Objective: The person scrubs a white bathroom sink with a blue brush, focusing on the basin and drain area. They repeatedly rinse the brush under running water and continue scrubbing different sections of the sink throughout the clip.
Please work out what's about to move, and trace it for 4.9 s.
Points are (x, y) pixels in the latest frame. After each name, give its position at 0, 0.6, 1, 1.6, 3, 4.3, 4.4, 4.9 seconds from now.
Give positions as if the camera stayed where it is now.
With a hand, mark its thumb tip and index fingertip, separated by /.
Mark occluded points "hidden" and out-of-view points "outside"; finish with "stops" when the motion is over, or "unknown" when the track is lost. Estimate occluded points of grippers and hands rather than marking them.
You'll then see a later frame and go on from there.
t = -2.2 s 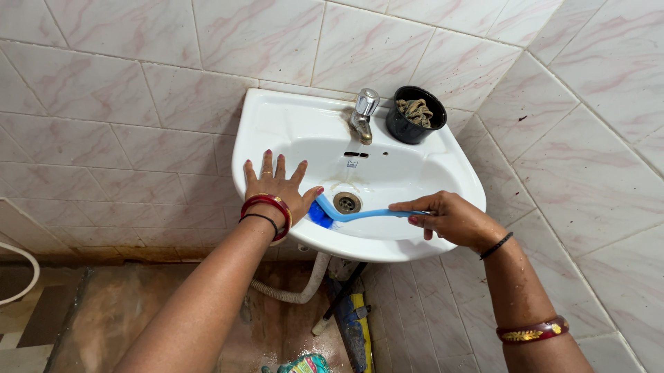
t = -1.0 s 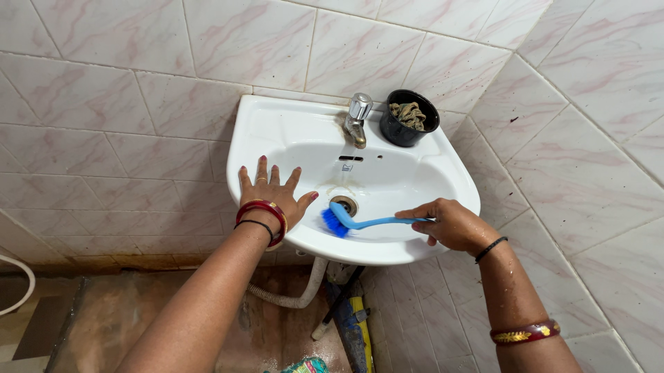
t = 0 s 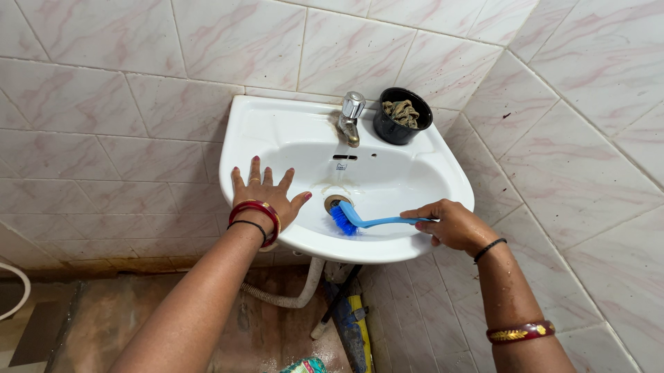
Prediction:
blue scrub brush: (377, 222) (368, 223) (371, 225) (361, 222) (362, 209) (356, 207) (373, 203) (385, 210)
right hand: (415, 231)/(403, 219) (410, 229)/(395, 217) (411, 233)/(399, 220) (410, 229)/(395, 217) (384, 223)/(375, 206) (380, 223)/(370, 206) (393, 220)/(385, 204) (409, 227)/(400, 209)

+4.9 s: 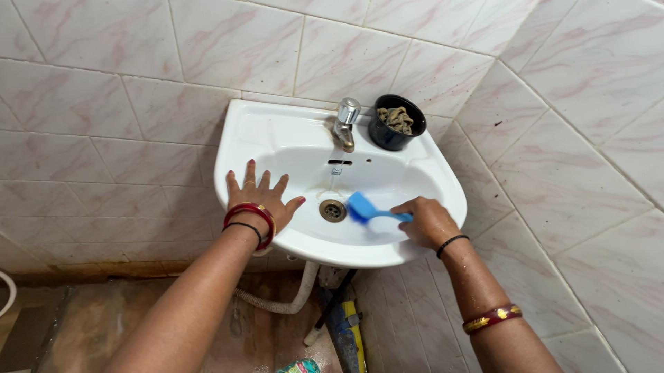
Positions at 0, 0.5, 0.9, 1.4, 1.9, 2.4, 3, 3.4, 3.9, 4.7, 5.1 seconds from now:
blue scrub brush: (380, 213) (399, 223) (421, 234) (442, 229) (450, 218) (447, 219) (425, 232) (439, 229) (453, 226) (461, 258) (478, 260)
left hand: (300, 199)/(286, 176) (390, 247)/(374, 215) (390, 249)/(372, 216) (391, 250)/(366, 212) (390, 252)/(356, 211) (389, 251)/(357, 210) (387, 250)/(356, 210) (389, 246)/(356, 206) (384, 230)/(351, 192) (391, 244)/(366, 200) (401, 271)/(372, 203)
right hand: (403, 230)/(394, 213) (430, 238)/(422, 218) (460, 254)/(448, 232) (477, 248)/(468, 228) (477, 242)/(470, 223) (470, 244)/(462, 223) (467, 252)/(457, 231) (479, 249)/(470, 230) (491, 245)/(478, 223) (495, 299)/(489, 273) (504, 298)/(502, 274)

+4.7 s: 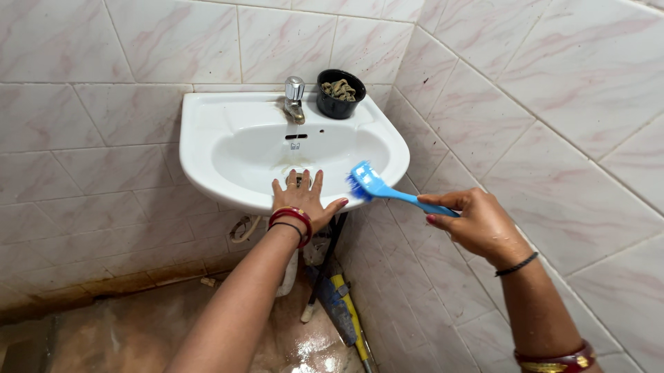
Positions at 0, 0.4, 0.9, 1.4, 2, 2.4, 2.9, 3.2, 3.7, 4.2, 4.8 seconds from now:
blue scrub brush: (398, 195) (413, 194) (430, 187) (449, 190) (435, 197) (419, 207) (407, 205) (415, 204) (387, 208) (387, 201) (388, 196)
left hand: (345, 201)/(319, 170) (357, 222)/(325, 171) (328, 232)/(303, 163) (327, 253)/(304, 173) (305, 240)/(305, 175) (304, 238)/(305, 177) (305, 238)/(305, 179) (301, 234)/(306, 179) (306, 233)/(308, 177) (263, 235)/(258, 178) (267, 237)/(255, 178)
right hand: (429, 221)/(423, 203) (437, 220)/(434, 202) (450, 208)/(446, 188) (468, 213)/(464, 195) (453, 226)/(451, 205) (443, 235)/(440, 213) (438, 229)/(431, 209) (432, 237)/(431, 217) (416, 233)/(413, 209) (409, 230)/(408, 209) (410, 221)/(412, 199)

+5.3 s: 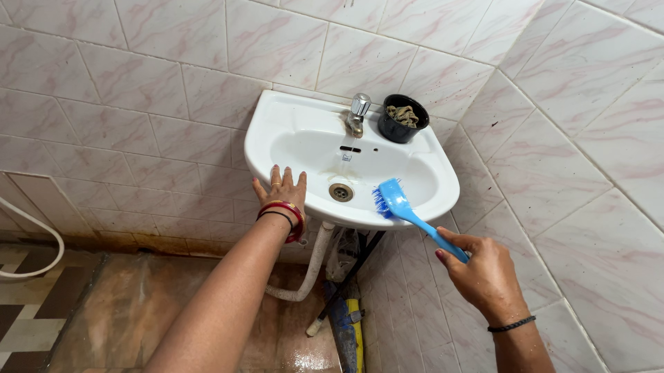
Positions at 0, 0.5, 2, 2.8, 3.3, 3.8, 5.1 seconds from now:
blue scrub brush: (417, 221) (422, 222) (422, 225) (456, 228) (474, 226) (489, 222) (481, 210)
left hand: (296, 229)/(303, 170) (298, 237)/(301, 170) (333, 252)/(351, 188) (345, 251)/(358, 188) (393, 211)/(371, 182) (389, 210)/(369, 186) (387, 215)/(366, 194)
right hand: (435, 254)/(440, 239) (438, 253)/(443, 236) (443, 258)/(445, 240) (470, 258)/(477, 237) (488, 256)/(495, 239) (507, 250)/(512, 236) (498, 237)/(500, 222)

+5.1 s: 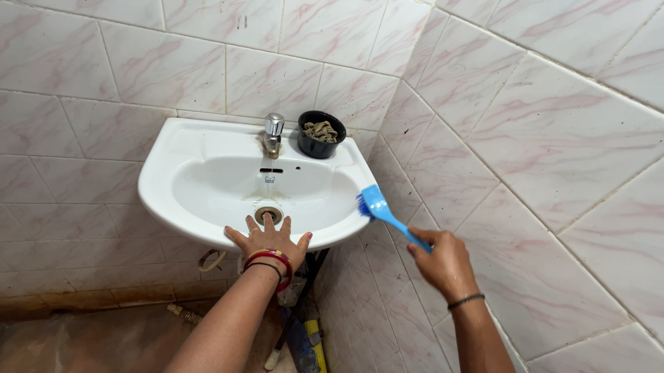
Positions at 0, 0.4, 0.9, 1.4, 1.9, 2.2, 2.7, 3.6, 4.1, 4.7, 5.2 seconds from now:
blue scrub brush: (393, 221) (391, 228) (366, 241) (309, 256) (339, 244) (291, 244) (259, 230) (272, 228) (260, 228) (273, 228) (263, 228)
left hand: (306, 237)/(285, 218) (308, 237)/(288, 217) (307, 239)/(293, 216) (238, 218)/(226, 208) (237, 217)/(225, 205) (223, 211)/(219, 198) (191, 207)/(190, 192) stops
right hand: (410, 246)/(412, 230) (414, 249)/(413, 237) (388, 264)/(390, 250) (333, 292)/(333, 266) (356, 272)/(360, 253) (315, 267)/(319, 253) (284, 249)/(288, 236) (300, 242)/(303, 229) (289, 244)/(291, 232) (303, 245)/(305, 232) (291, 246)/(292, 231)

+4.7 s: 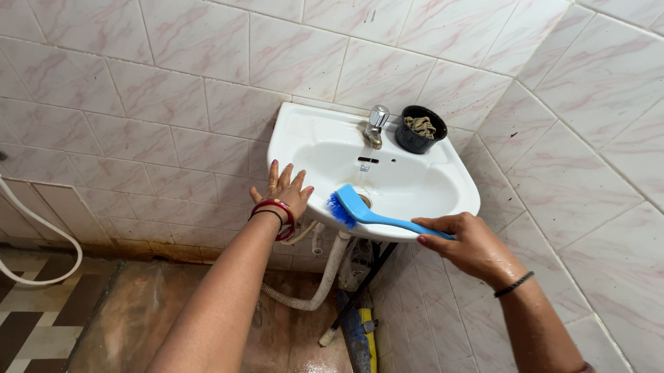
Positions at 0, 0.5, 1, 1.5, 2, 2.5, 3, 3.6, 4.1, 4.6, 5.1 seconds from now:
blue scrub brush: (388, 221) (380, 219) (382, 218) (389, 226) (363, 217) (349, 201) (389, 152) (348, 156) (336, 162) stops
left hand: (309, 188)/(303, 172) (309, 189)/(303, 172) (308, 189)/(302, 174) (305, 182)/(300, 167) (300, 181)/(295, 165) (294, 180)/(295, 163) (296, 174)/(291, 153) (303, 176)/(297, 147) (316, 180)/(302, 147) (311, 180)/(301, 146) (312, 183)/(303, 148)
right hand: (420, 242)/(418, 228) (409, 241)/(407, 226) (411, 239)/(409, 225) (412, 248)/(415, 236) (389, 238)/(392, 226) (374, 220)/(378, 212) (399, 184)/(401, 164) (360, 183)/(357, 170) (355, 188)/(354, 174) stops

